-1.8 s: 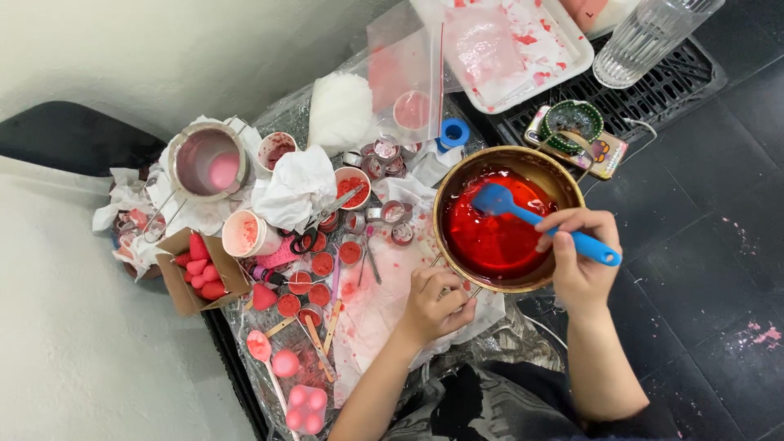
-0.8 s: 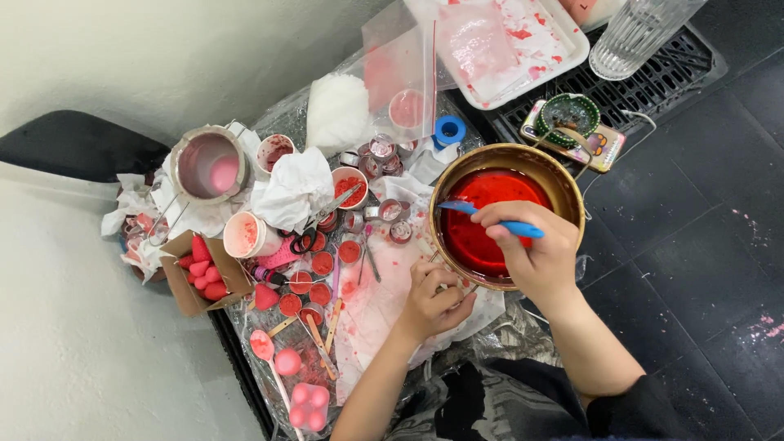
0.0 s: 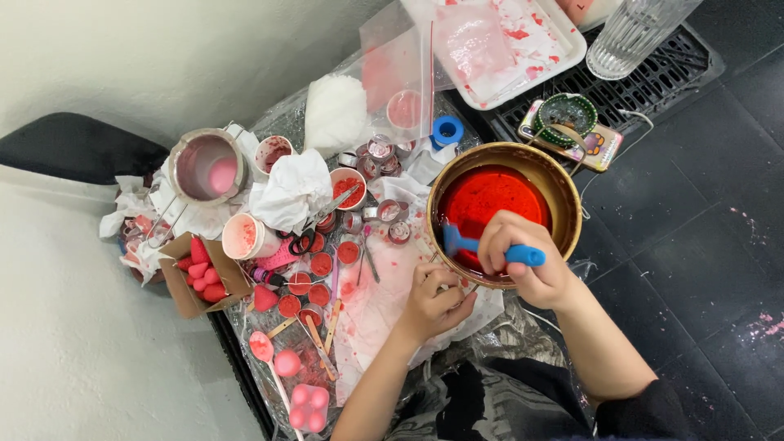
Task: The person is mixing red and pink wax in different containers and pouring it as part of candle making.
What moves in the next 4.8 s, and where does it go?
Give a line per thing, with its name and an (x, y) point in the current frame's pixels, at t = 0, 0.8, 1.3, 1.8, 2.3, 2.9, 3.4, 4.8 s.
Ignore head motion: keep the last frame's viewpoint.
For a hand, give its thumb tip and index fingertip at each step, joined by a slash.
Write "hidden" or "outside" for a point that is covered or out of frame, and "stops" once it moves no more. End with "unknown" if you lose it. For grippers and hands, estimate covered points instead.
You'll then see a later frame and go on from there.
blue silicone spatula: (488, 247) (584, 206) (580, 199) (585, 193) (585, 205) (573, 237) (550, 263) (533, 270)
left hand: (473, 293)/(457, 303) (476, 293)/(462, 296) (476, 300)/(460, 295) (478, 302)/(460, 295) (483, 304)/(464, 299) (483, 303)/(466, 298) (486, 307)/(468, 300) (488, 292)/(485, 278)
right hand: (510, 272)/(498, 264) (625, 213)/(614, 206) (577, 204)/(586, 182) (582, 208)/(587, 189) (583, 200)/(592, 196) (571, 209)/(573, 226) (557, 241)/(553, 261) (538, 267)/(530, 263)

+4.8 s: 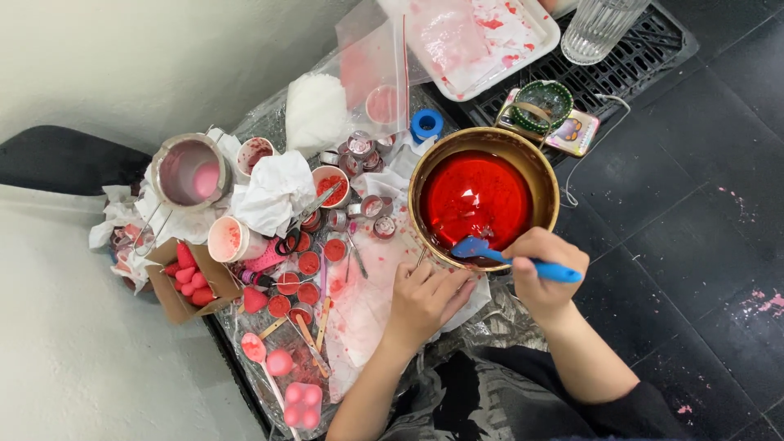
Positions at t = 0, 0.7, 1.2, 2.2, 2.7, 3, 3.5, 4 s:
blue silicone spatula: (512, 260) (547, 244) (555, 242) (551, 258) (552, 220) (533, 241) (523, 243) (536, 230)
left hand: (472, 284)/(467, 270) (468, 280)/(466, 254) (464, 281)/(475, 252) (445, 280)/(441, 269) (447, 281)/(439, 273) (446, 280)/(439, 272) (434, 277)/(425, 258) (433, 277)/(420, 261)
right hand: (514, 256)/(510, 253) (577, 241)/(555, 241) (584, 234)/(562, 237) (570, 248)/(558, 256) (560, 205)/(556, 213) (532, 243)/(535, 240) (520, 245)/(526, 242) (543, 228)/(546, 225)

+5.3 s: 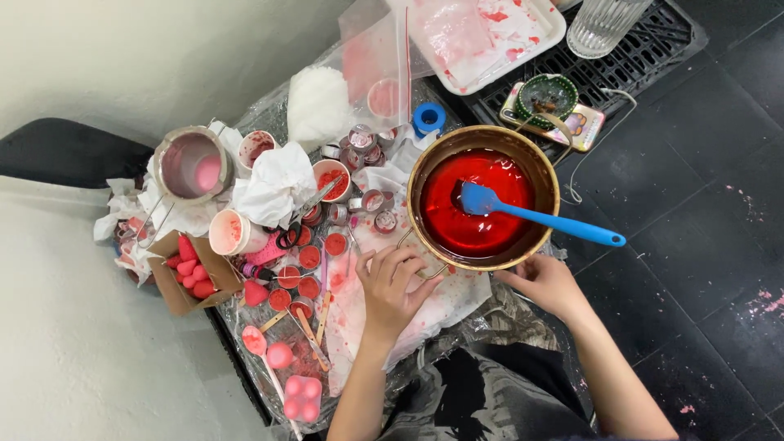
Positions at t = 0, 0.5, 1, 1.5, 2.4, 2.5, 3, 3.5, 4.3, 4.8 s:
blue silicone spatula: (537, 217) (537, 217) (537, 217) (537, 217) (551, 212) (555, 214) (551, 161) (486, 163) (479, 216) (480, 225)
left hand: (442, 278)/(421, 265) (439, 279)/(420, 267) (440, 281)/(421, 267) (439, 282)/(420, 269) (420, 266)/(409, 254) (421, 268)/(408, 251) (427, 273)/(401, 253) (427, 276)/(403, 259) stops
right hand: (499, 278)/(529, 286) (511, 268)/(519, 278) (500, 271)/(518, 297) (522, 280)/(534, 276) (558, 210)/(570, 207) (563, 210)/(579, 205) (563, 142)/(559, 149) (484, 158)/(491, 154) (479, 219)/(476, 216) (483, 223)/(481, 227)

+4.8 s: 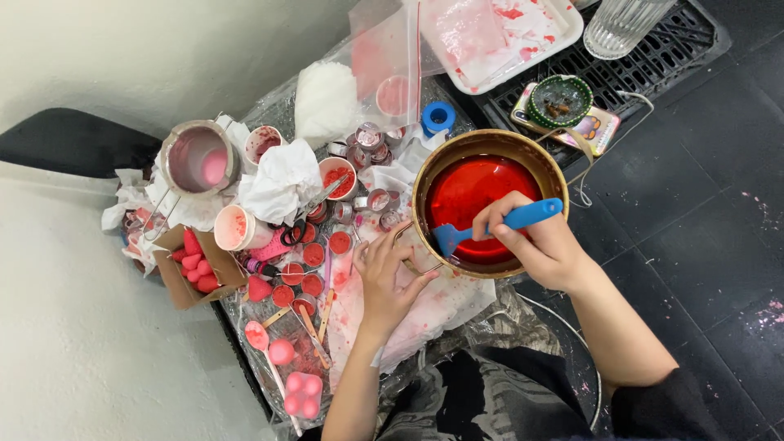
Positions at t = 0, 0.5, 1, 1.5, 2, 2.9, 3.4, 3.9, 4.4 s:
blue silicone spatula: (492, 227) (569, 202) (594, 178) (589, 180) (556, 185) (531, 190) (553, 194) (510, 244) (485, 239)
left hand: (440, 276)/(414, 260) (440, 275)/(415, 262) (438, 275)/(414, 256) (444, 279)/(418, 264) (444, 298)/(428, 275) (451, 297)/(436, 283) (448, 292)/(434, 280) (449, 287)/(433, 278) (447, 284)/(433, 282)
right hand: (497, 225)/(494, 229) (576, 197)/(571, 194) (604, 182)/(607, 165) (583, 178)/(599, 175) (547, 206)/(552, 183) (518, 207)/(526, 190) (544, 197)/(559, 184) (510, 220)/(511, 234) (488, 227)/(486, 232)

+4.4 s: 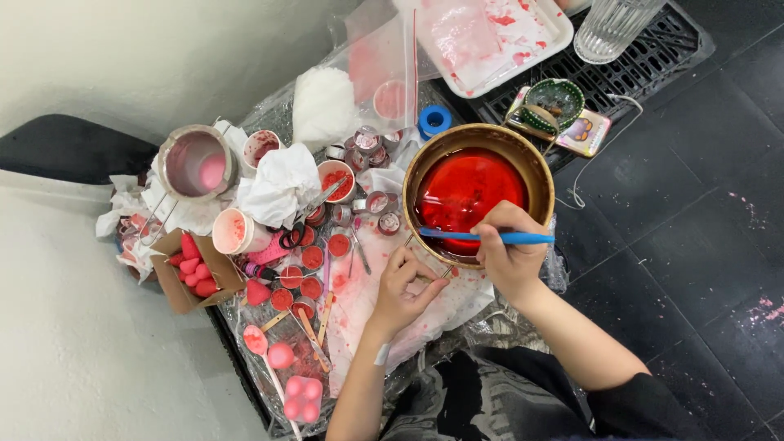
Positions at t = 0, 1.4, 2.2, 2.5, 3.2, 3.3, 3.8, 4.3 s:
blue silicone spatula: (483, 236) (554, 192) (536, 190) stops
red wax tealight: (338, 245) (338, 245) (338, 245) (338, 245) (338, 245) (334, 243) (324, 226) (315, 232)
left hand: (445, 283)/(432, 281) (445, 275)/(432, 270) (450, 278)/(439, 272) (450, 280)/(440, 263) (367, 265)/(350, 259) (357, 261)/(346, 256) (333, 241)/(325, 241) (389, 225)/(388, 200)
right hand: (485, 224)/(484, 229) (581, 190)/(583, 195) (579, 190)/(600, 180) (591, 189)/(652, 187) (517, 206)/(501, 202) (510, 208)/(494, 208) (489, 215)/(482, 216) (495, 217)/(486, 217)

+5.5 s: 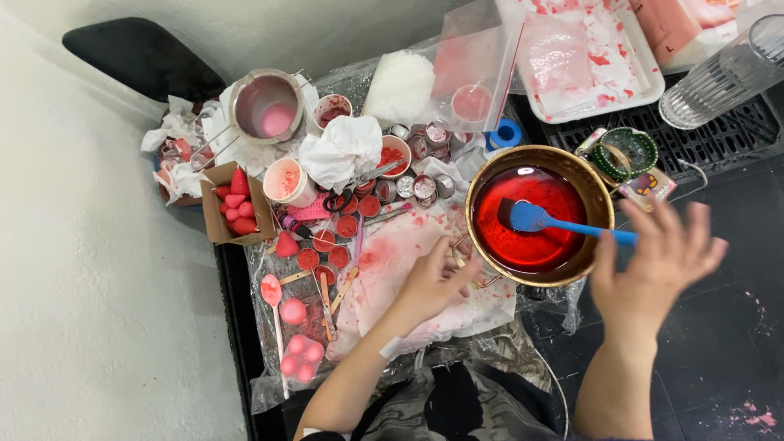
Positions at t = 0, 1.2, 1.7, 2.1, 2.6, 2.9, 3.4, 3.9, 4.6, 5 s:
blue silicone spatula: (586, 229) (490, 273) (465, 285) (460, 293) (430, 284) (420, 286) (419, 292) (411, 294) (412, 297) (432, 288)
gold metal pot with handles: (539, 216) (455, 254) (408, 277) stops
clear mold with four pink wax balls: (301, 358) (301, 358) (301, 358) (301, 358) (302, 344) (308, 338) (312, 335) (349, 314) (366, 313) (331, 330)
left hand: (476, 262)/(467, 252) (387, 300)/(394, 289) (359, 324)/(367, 317) (368, 315)/(364, 303) (322, 350)/(277, 327) (322, 356)/(290, 328) (327, 351)/(293, 316) (365, 333)/(339, 297) (384, 336)/(351, 297) (351, 347)/(314, 318)
right hand: (606, 232)/(628, 204) (528, 275)/(523, 284) (490, 291)/(491, 297) (497, 287)/(489, 299) (447, 303)/(454, 298) (441, 311)/(442, 305) (439, 337)/(441, 324) (423, 335)/(420, 327) (421, 328)/(407, 304) (467, 326)/(459, 306)

